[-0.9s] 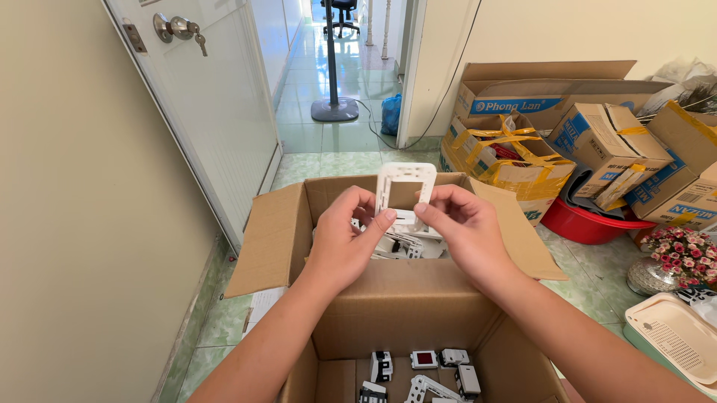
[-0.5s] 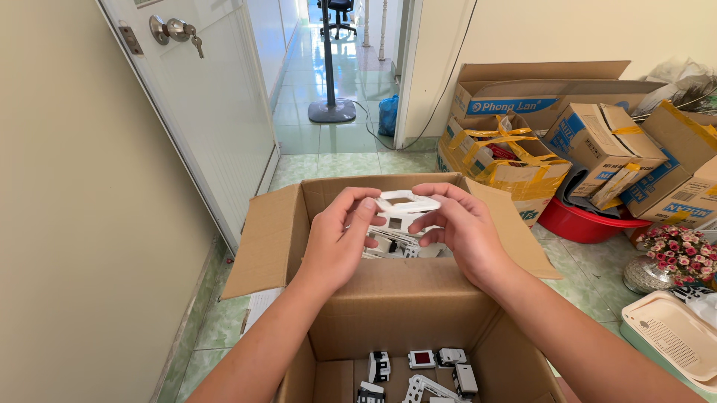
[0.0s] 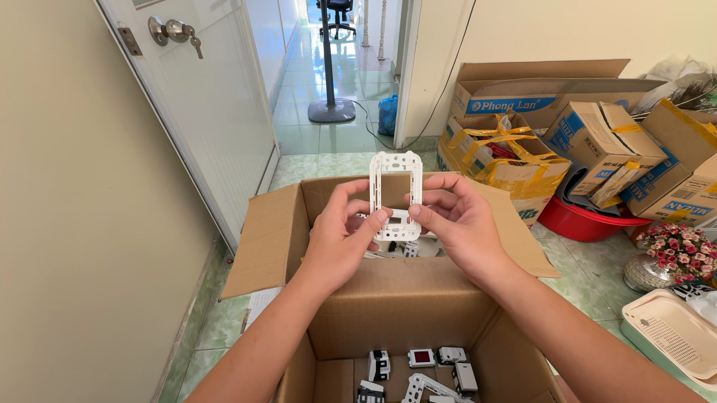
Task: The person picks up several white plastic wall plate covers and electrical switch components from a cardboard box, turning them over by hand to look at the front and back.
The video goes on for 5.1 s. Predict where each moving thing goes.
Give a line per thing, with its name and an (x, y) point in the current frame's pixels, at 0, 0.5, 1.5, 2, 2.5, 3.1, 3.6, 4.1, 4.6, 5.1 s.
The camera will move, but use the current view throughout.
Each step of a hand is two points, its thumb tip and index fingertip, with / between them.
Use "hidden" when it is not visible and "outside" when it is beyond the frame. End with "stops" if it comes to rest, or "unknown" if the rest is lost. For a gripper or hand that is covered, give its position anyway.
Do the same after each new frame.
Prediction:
white plastic wall plate frame: (395, 196) (395, 219) (395, 201) (393, 194) (402, 210) (388, 203) (397, 195) (392, 200) (398, 195) (399, 198)
left hand: (382, 213)/(372, 186) (372, 215)/(380, 212) (371, 207)/(380, 199) (369, 208)/(372, 190) (403, 233)/(404, 216) (376, 217)/(383, 208) (373, 206)/(376, 204) (381, 212)/(372, 187) (376, 209)/(370, 192) (366, 202)/(376, 189)
right hand: (410, 209)/(419, 185) (410, 214)/(411, 209) (413, 207)/(406, 200) (409, 214)/(409, 191) (403, 228)/(405, 203) (392, 234)/(398, 202) (414, 203)/(410, 196) (407, 215)/(417, 182) (407, 209)/(411, 192) (414, 210)/(407, 191)

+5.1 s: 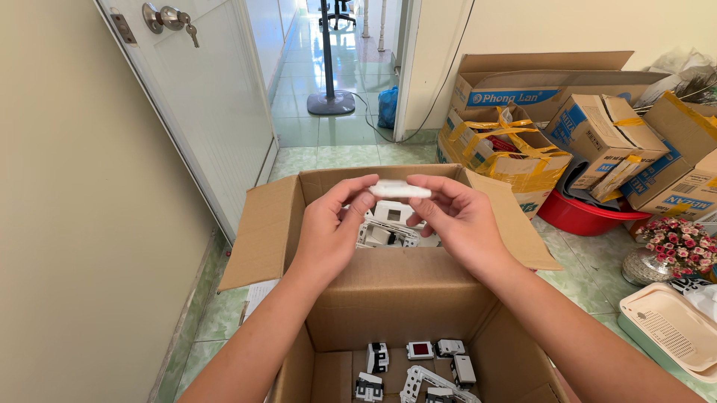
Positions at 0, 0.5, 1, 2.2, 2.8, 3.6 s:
white plastic wall plate frame: (399, 190) (393, 195) (400, 206) (389, 225) hidden hidden
white and black switch module: (378, 357) (378, 357) (378, 357) (378, 357) (364, 356) (395, 210)
left hand: (366, 194)/(376, 180) (372, 198)/(369, 180) (409, 229)/(391, 179) (340, 179)/(330, 176) (350, 192)/(346, 187) (396, 218)/(387, 195)
right hand: (414, 202)/(408, 183) (411, 206)/(407, 183) (404, 218)/(405, 199) (409, 212)/(398, 203) (376, 366)/(367, 364) (388, 234)/(395, 198)

